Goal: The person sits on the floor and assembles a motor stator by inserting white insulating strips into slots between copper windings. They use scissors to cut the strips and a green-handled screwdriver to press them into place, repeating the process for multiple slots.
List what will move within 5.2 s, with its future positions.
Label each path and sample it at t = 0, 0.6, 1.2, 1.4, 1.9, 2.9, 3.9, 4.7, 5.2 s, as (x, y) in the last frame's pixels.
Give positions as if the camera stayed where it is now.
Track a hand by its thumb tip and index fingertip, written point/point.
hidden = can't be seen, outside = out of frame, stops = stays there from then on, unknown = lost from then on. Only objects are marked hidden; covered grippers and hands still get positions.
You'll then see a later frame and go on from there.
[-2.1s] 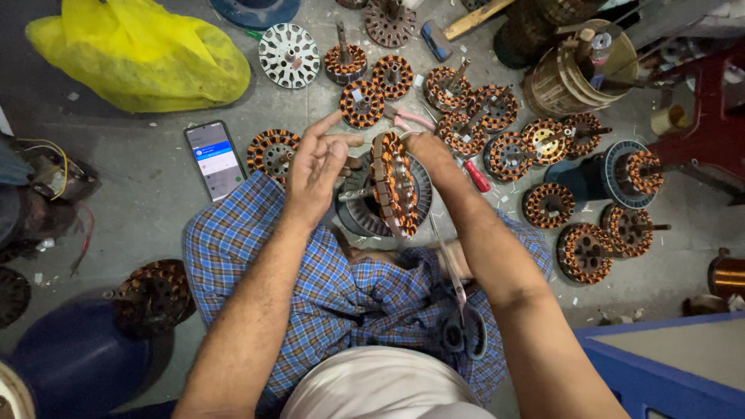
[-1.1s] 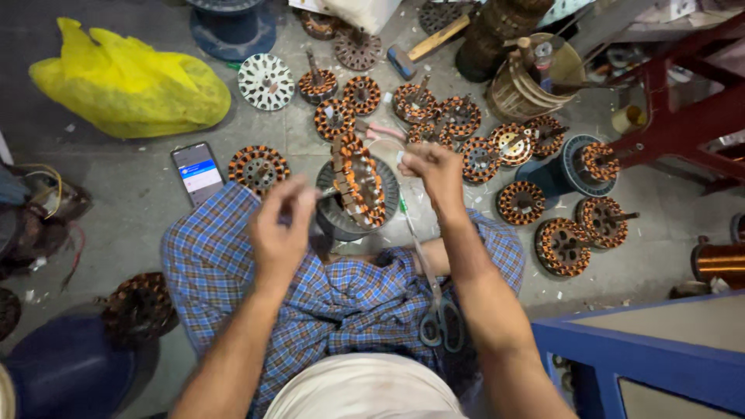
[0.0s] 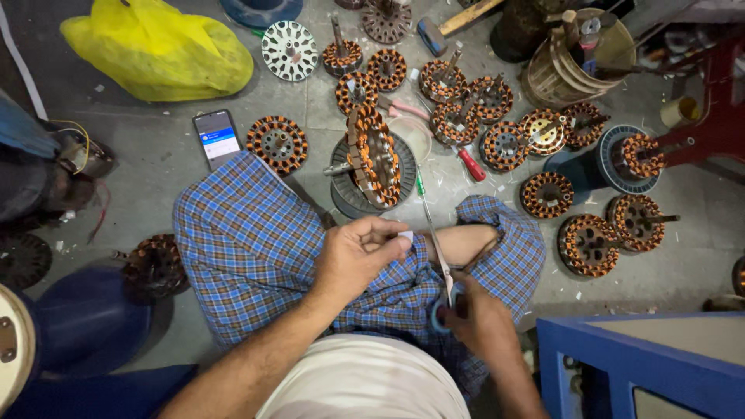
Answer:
blue-handled scissors: (448, 287) (442, 285) (440, 285) (439, 285) (439, 285) (445, 303) stops
white insulating strip: (405, 237) (437, 224) (439, 223) (438, 223) (437, 223) (409, 254) (414, 263) (407, 259) (402, 256)
left hand: (405, 244)/(406, 230) (433, 230)/(435, 217) (436, 227)/(438, 215) (436, 227)/(438, 215) (434, 228)/(436, 217) (406, 257)/(409, 246) (408, 269)/(409, 258) (402, 266)/(402, 258) (397, 265)/(397, 258)
right hand: (444, 312)/(456, 275) (429, 345)/(447, 281) (420, 338)/(440, 279) (420, 338)/(439, 278) (420, 339)/(440, 277) (419, 263)/(419, 253) (422, 271)/(422, 258) (414, 265)/(416, 246) (408, 268)/(409, 253)

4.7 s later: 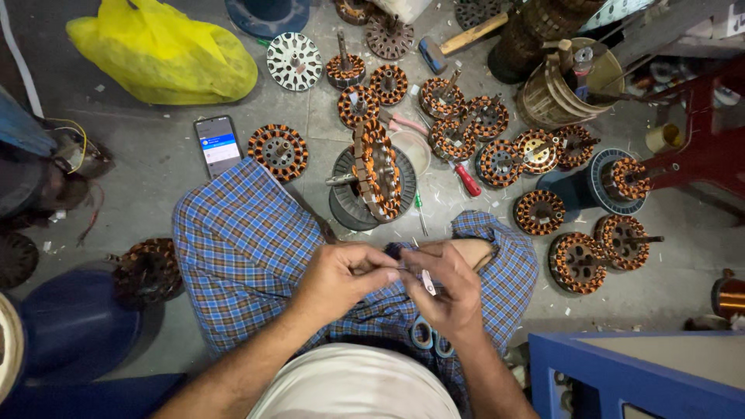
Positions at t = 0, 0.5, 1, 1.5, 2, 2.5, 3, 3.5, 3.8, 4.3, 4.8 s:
copper-wound motor stator: (376, 170) (376, 170) (376, 170) (376, 170) (389, 169) (404, 175) stops
white insulating strip: (400, 269) (395, 266) (398, 268) (398, 253) (401, 201) (425, 189) (422, 187) stops
left hand: (395, 276)/(395, 268) (390, 275)/(390, 268) (392, 276)/(391, 266) (387, 264)/(390, 251) (388, 218)/(375, 120) (417, 216)/(410, 117) (407, 202)/(409, 125) stops
right hand: (407, 275)/(409, 257) (401, 279)/(403, 263) (405, 277)/(407, 265) (402, 269)/(401, 246) (405, 214)/(407, 198) (428, 200)/(434, 189) (426, 197)/(432, 189) (422, 198)/(429, 190) (422, 199)/(429, 188) (428, 197)/(427, 190) (429, 197)/(428, 184)

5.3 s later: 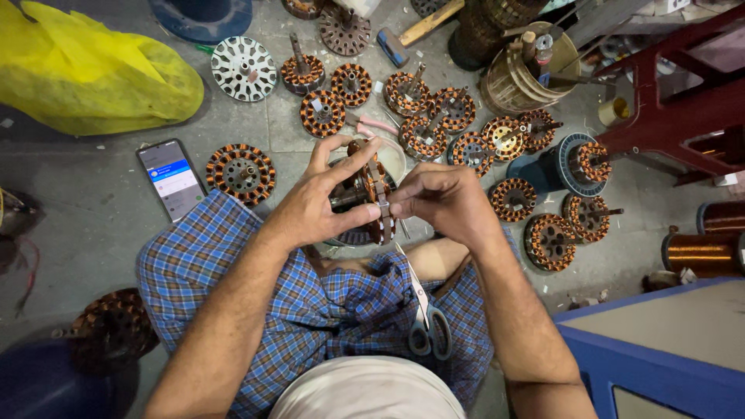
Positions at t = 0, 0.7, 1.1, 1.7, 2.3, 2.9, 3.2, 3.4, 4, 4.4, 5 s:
green-handled screwdriver: (403, 227) (403, 227) (405, 216) (436, 190) (437, 258) (407, 264) (430, 240) (441, 244) (421, 259) (411, 273) (437, 233)
left hand: (376, 220)/(376, 145) (362, 206)/(367, 146) (365, 203)/(357, 126) (383, 242)/(374, 150) (379, 228)/(372, 149) (378, 224)/(377, 151) (372, 221)/(373, 155) (368, 217)/(370, 155) (368, 213)/(369, 154) stops
right hand: (396, 209)/(397, 201) (404, 195)/(408, 182) (406, 222)/(413, 210) (419, 202)/(433, 190) (406, 238)/(422, 233) (388, 239)/(395, 233) (400, 231)/(416, 222) (411, 235)/(429, 227) (393, 233)/(419, 234) (391, 233)/(404, 236) (402, 222)/(408, 224)

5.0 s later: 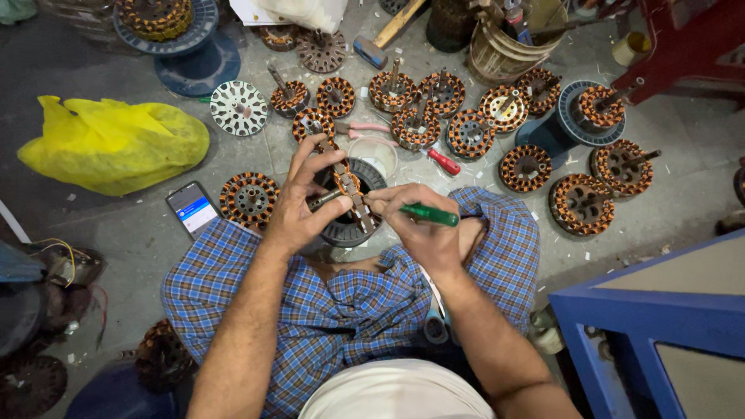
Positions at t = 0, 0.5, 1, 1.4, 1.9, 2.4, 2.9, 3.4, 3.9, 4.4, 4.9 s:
copper-wound motor stator: (348, 187) (342, 183) (346, 185) (346, 186) (341, 184) (341, 186) (339, 186) (335, 191) (336, 195) (327, 196) (316, 194)
green-handled screwdriver: (421, 212) (419, 203) (421, 182) (402, 177) (406, 177) (405, 160) (406, 163) (439, 147) (404, 199) stops
left hand: (347, 205)/(339, 153) (346, 203)/(335, 150) (368, 225)/(342, 183) (369, 229)/(345, 190) (368, 227)/(342, 192) (365, 227)/(338, 191) (365, 229)/(337, 197) (360, 229)/(320, 177) (351, 239)/(312, 156) (330, 251)/(301, 156) (269, 168)/(266, 142)
right hand: (384, 207)/(389, 207) (380, 202)/(387, 198) (383, 188)/(399, 169) (371, 190)/(378, 162) (368, 192)/(380, 175) (370, 179)/(385, 151) (372, 183)/(387, 158) (404, 168)/(420, 147) (420, 217)/(418, 202) (385, 171)/(383, 164) (365, 163)/(356, 153)

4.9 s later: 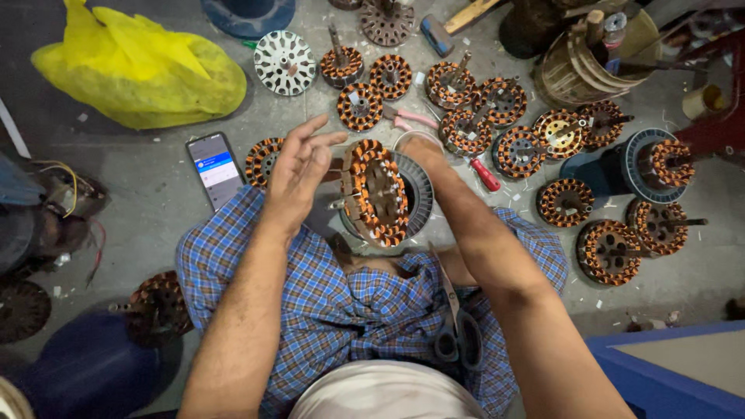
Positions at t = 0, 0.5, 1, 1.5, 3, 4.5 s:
blue-handled scissors: (453, 306) (453, 306) (453, 306) (453, 306) (449, 327) (435, 316)
white insulating strip: hidden hidden (451, 174) (420, 280) (455, 272) (410, 286)
left hand: (327, 151)/(326, 119) (319, 147)/(315, 125) (340, 193)/(336, 181) (417, 286)/(420, 271) (453, 274)/(455, 263) (400, 289)/(404, 278)
right hand: (401, 155)/(394, 141) (419, 148)/(421, 147) (457, 181)/(456, 171) (442, 301)/(443, 282) (433, 385)/(452, 317) (417, 288)/(417, 279)

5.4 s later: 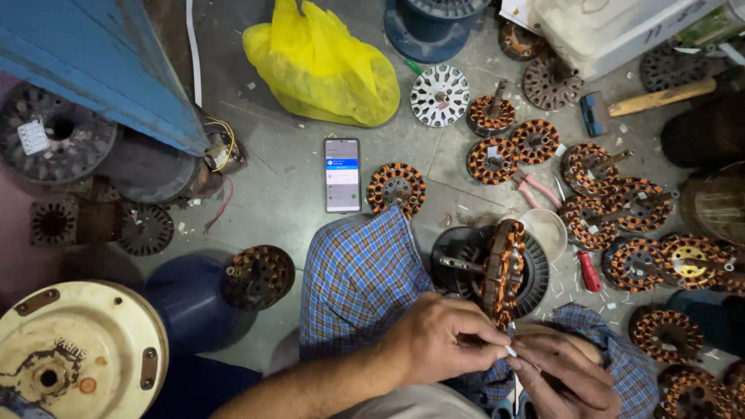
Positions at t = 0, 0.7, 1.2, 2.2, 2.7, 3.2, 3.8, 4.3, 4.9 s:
copper-wound motor stator: (503, 271) (503, 271) (503, 271) (503, 271) (503, 271) (504, 283) (532, 295) (527, 295) (524, 293)
white insulating strip: (510, 350) (512, 338) (512, 359) (507, 381) (498, 339) (515, 334) (540, 314) stops
left hand: (500, 352)/(502, 342) (503, 342)/(504, 332) (509, 364)/(511, 353) (502, 383)/(503, 373) (486, 354)/(500, 325) (497, 344)/(523, 242) (530, 334)/(561, 259) (524, 320)/(554, 260) (521, 323)/(553, 262)
right hand: (509, 361)/(519, 342) (513, 345)/(520, 334) (520, 365)/(531, 356) (514, 388)/(521, 379) (506, 356)/(508, 344) (519, 349)/(527, 334) (541, 328)/(552, 320) (544, 328)/(556, 326) (548, 335)/(555, 325)

